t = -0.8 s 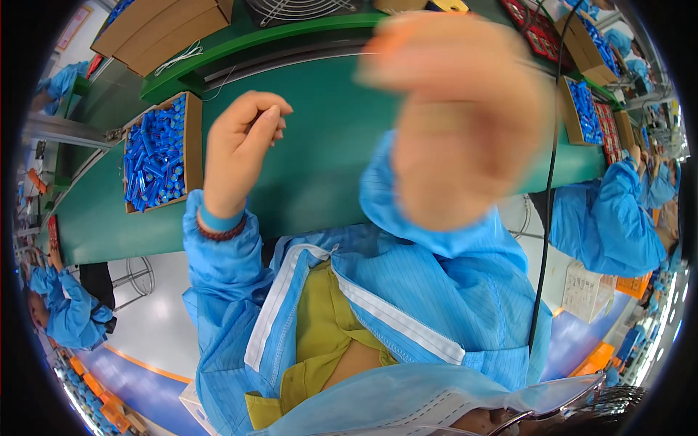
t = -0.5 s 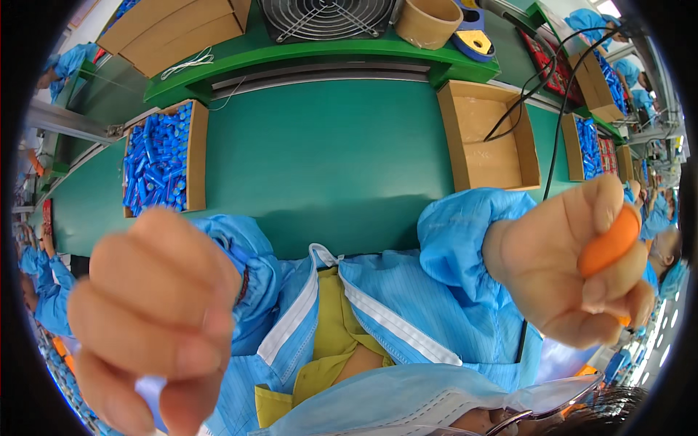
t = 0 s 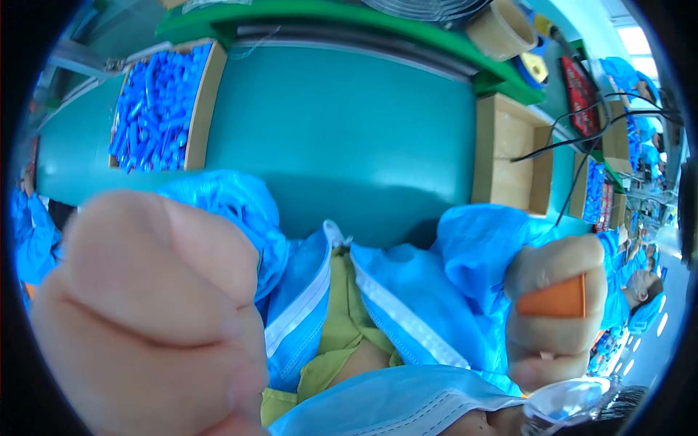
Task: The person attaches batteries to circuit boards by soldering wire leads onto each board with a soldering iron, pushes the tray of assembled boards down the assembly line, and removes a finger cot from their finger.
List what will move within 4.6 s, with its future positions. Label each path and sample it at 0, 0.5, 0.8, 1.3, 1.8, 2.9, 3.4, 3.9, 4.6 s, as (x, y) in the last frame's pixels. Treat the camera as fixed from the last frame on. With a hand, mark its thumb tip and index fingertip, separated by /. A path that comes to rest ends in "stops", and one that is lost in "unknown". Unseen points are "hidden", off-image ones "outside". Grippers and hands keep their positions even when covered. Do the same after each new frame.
right hand: (524, 394)/(512, 402) (464, 378)/(437, 392) (426, 386)/(403, 367) (400, 304)/(399, 266) (506, 395)/(498, 379) (454, 350)/(480, 272) (375, 277)/(378, 218) (245, 202)/(251, 117) (353, 186)/(322, 160)

